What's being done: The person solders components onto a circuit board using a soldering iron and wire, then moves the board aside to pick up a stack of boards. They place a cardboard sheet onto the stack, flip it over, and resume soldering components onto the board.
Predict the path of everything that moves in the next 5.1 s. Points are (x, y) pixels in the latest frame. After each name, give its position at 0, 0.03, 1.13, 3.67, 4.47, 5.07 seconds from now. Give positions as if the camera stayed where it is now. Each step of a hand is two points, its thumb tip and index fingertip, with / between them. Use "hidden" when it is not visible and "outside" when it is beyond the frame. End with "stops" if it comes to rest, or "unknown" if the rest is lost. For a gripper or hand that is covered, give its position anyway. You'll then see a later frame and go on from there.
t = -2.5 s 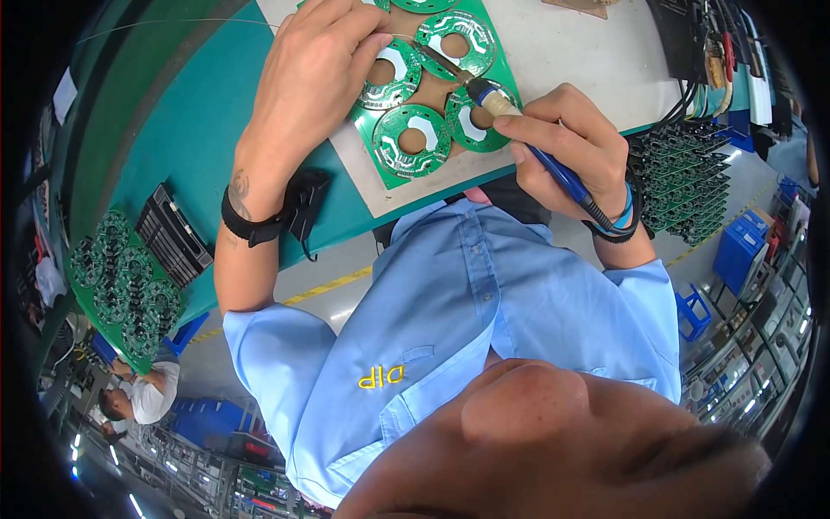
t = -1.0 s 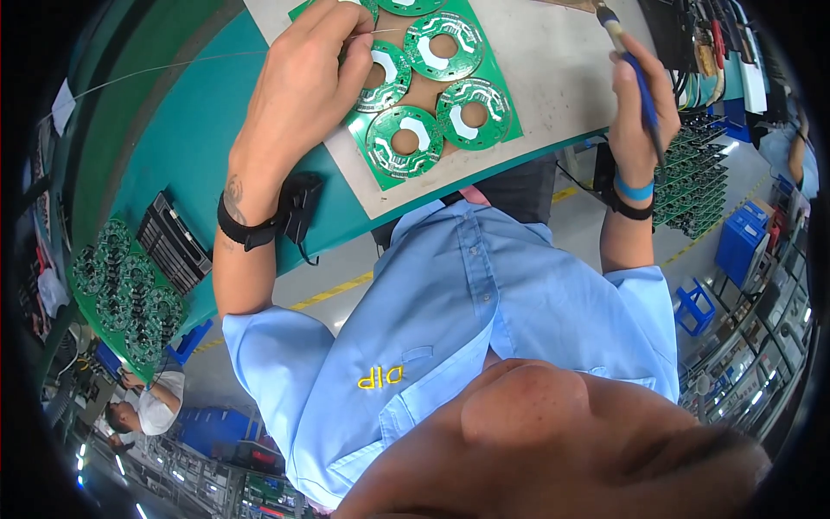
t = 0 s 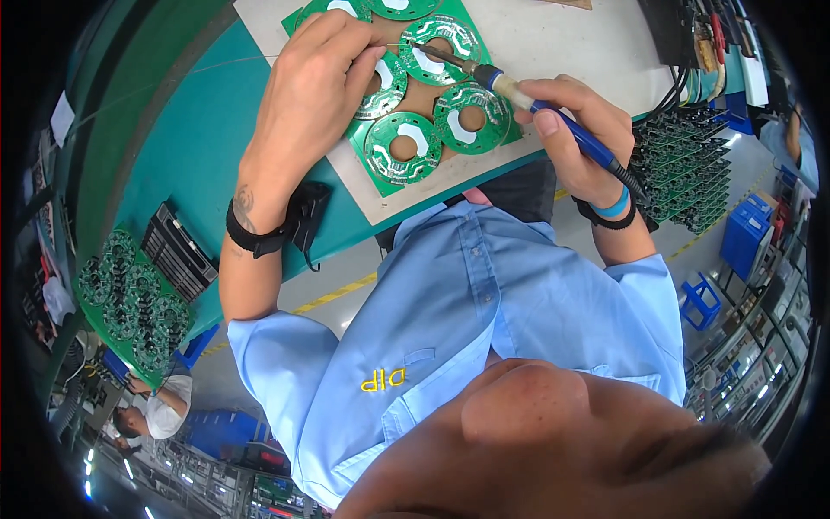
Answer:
blue soldering iron: (534, 106) (534, 106) (635, 60) (494, 73) (494, 73) (637, 58)
thin solder wire: (253, 58) (253, 58) (209, 67) (215, 59) (222, 57) (225, 53)
left hand: (381, 49)/(379, 38) (382, 50)/(380, 38) (343, 29)/(332, 20) (335, 28)/(331, 25) (341, 29)/(338, 24) (332, 13)/(319, 14)
right hand: (540, 111)/(523, 84) (539, 111)/(523, 85) (606, 69)/(601, 45) (492, 88)/(462, 50) (493, 89)/(467, 50) (628, 75)/(621, 38)

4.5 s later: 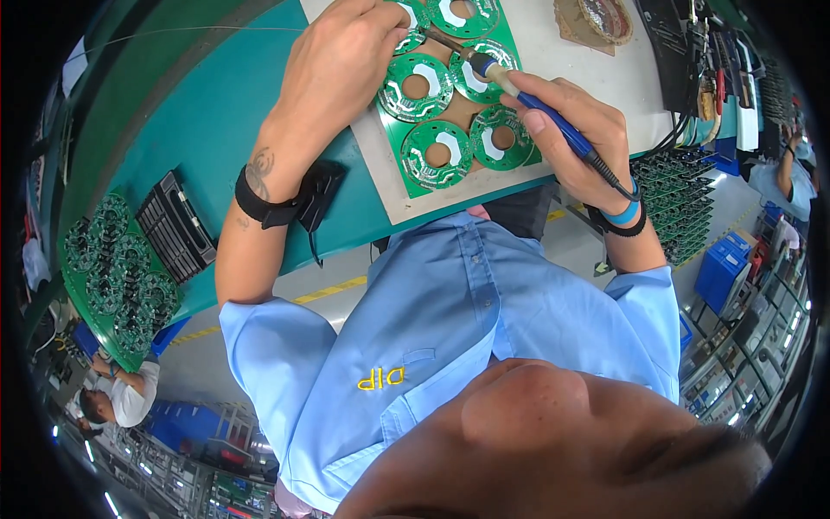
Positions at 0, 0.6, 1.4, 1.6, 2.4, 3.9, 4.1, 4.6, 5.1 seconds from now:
blue soldering iron: (532, 101) (648, 105) (550, 78) (549, 77) (549, 76) (646, 97) (639, 113) (543, 102) (538, 97)
thin solder wire: (275, 29) (278, 26) (282, 22) (282, 22) (285, 22) (251, 37) (255, 31) (279, 19) (283, 13)
left hand: (397, 31)/(395, 26) (395, 14)/(380, 11) (397, 25)/(391, 22) (397, 27)/(391, 23) (401, 28)/(395, 25) (396, 18)/(380, 14) (399, 19)/(387, 16) (403, 20)/(397, 16) (407, 22)/(406, 14)
right hand: (528, 115)/(511, 76) (638, 118)/(637, 86) (559, 84)/(532, 60) (554, 86)/(530, 61) (551, 86)/(528, 59) (652, 109)/(652, 83) (637, 117)/(639, 84) (551, 121)/(535, 89) (547, 114)/(527, 85)

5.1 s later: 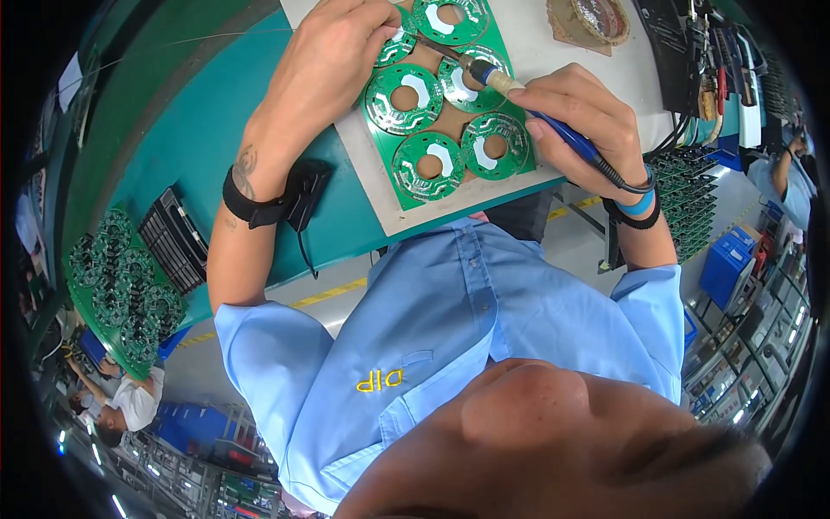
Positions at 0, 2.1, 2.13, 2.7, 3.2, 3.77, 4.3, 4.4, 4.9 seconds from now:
blue soldering iron: (529, 105) (525, 108) (525, 108) (650, 107) (566, 100) (530, 101) (539, 102) (557, 100) (645, 81)
thin solder wire: (266, 30) (244, 29) (243, 29) (225, 49) (243, 27) (260, 21) (259, 22) (250, 19) (219, 10)
left hand: (392, 32)/(391, 23) (379, 22)/(368, 15) (378, 22)/(367, 15) (361, 20)/(357, 12) (379, 18)/(374, 10) (385, 28)/(387, 19) (389, 27)/(388, 18) (375, 23)/(372, 16) outside
right hand: (539, 122)/(517, 93) (533, 124)/(512, 93) (533, 124)/(512, 93) (629, 122)/(631, 91) (577, 116)/(561, 76) (535, 119)/(520, 80) (546, 118)/(530, 80) (572, 113)/(555, 74) (646, 101)/(640, 69)

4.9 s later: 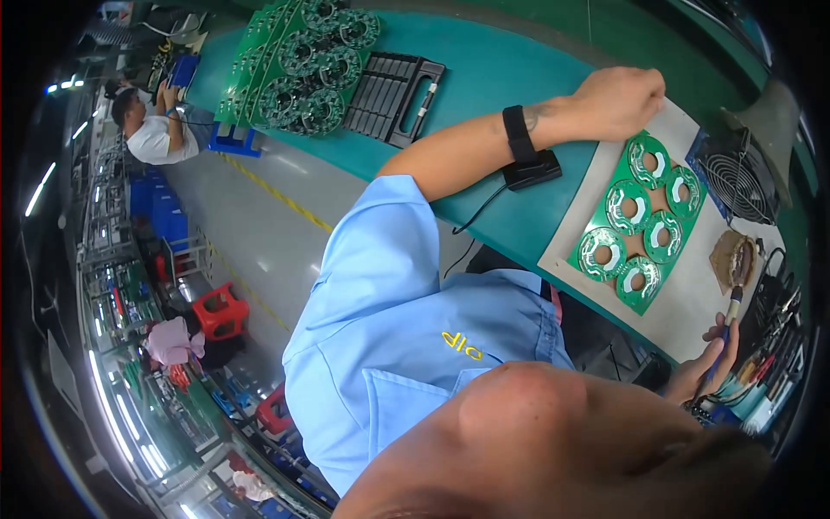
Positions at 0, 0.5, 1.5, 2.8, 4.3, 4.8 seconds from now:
blue soldering iron: (728, 330) (725, 315) (710, 292) (691, 276) (678, 278) (679, 278)
thin solder wire: (589, 32) (590, 42) hidden (611, 72) (654, 67) (637, 72)
left hand: (657, 112)/(651, 102) (637, 93)/(635, 87) (658, 134)/(656, 123) (660, 164)/(659, 154) (673, 164)/(672, 161) (679, 166)/(674, 158)
right hand: (719, 342)/(731, 322) (719, 331)/(730, 306) (713, 312)/(711, 284) (687, 289)/(693, 267) (668, 296)/(678, 266) (668, 297)/(679, 268)

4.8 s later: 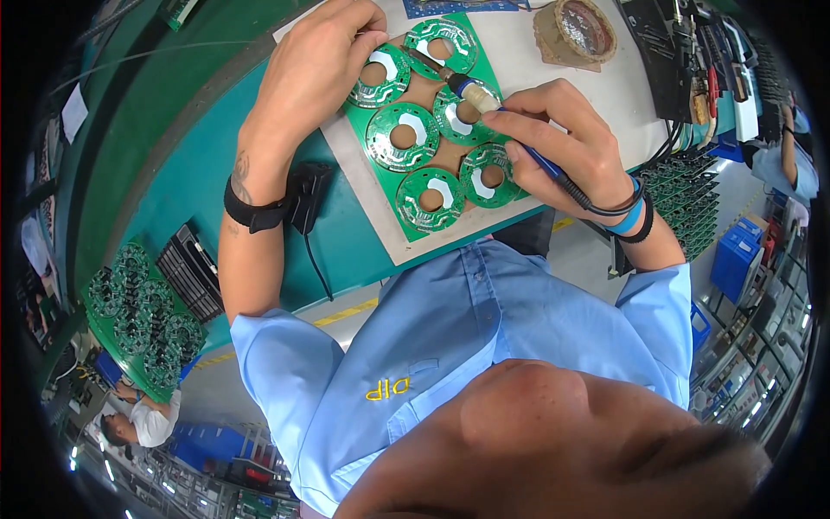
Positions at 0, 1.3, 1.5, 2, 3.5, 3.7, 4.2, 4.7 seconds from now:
blue soldering iron: (511, 125) (526, 101) (526, 101) (578, 122) (521, 108) (519, 106) (552, 114) (638, 120)
thin solder wire: (246, 43) (261, 41) (261, 42) (252, 53) (264, 43) (263, 46) (253, 43) (210, 155)
left hand: (386, 35)/(376, 33) (394, 40)/(386, 35) (394, 40)/(386, 35) (390, 43)/(383, 37) (398, 39)/(390, 37) (396, 38)/(388, 36) (378, 31)/(372, 27) (346, 43)/(334, 24)
right hand: (523, 149)/(496, 121) (529, 117)/(523, 89) (530, 118)/(523, 89) (595, 134)/(581, 105) (527, 127)/(514, 98) (533, 123)/(514, 95) (562, 129)/(548, 100) (618, 123)/(620, 95)

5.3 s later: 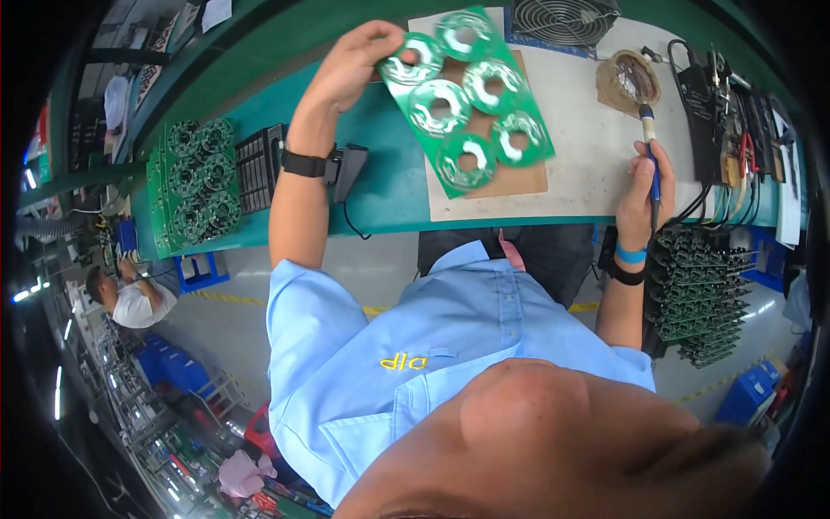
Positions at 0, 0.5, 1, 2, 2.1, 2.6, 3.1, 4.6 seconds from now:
blue soldering iron: (651, 149) (648, 145) (654, 95) (640, 103) stops
green six-ring circuit board panel: (467, 100) outside (318, 20) stops
green six-ring circuit board panel: (201, 182) (201, 182) (201, 182) (202, 180) (209, 184) (354, 157) (421, 129) (462, 133)
brown cardboard sheet: (490, 132) (490, 132) (490, 132) (481, 120) (481, 119) (506, 146) (525, 131) (481, 122)
left hand: (398, 36)/(406, 39) (305, 21)/(310, 26) (218, 148)/(210, 140) (163, 172)/(164, 177) (170, 185)/(172, 191) (288, 167)/(303, 155) (374, 155)/(374, 145) (453, 133)/(444, 95)
right hand: (645, 160)/(652, 139) (644, 155)/(650, 135) (679, 138)/(666, 104) (479, 172)/(494, 116) (477, 171)/(492, 116) (519, 213)/(528, 158) (532, 219)/(548, 162) (494, 205)/(483, 150)

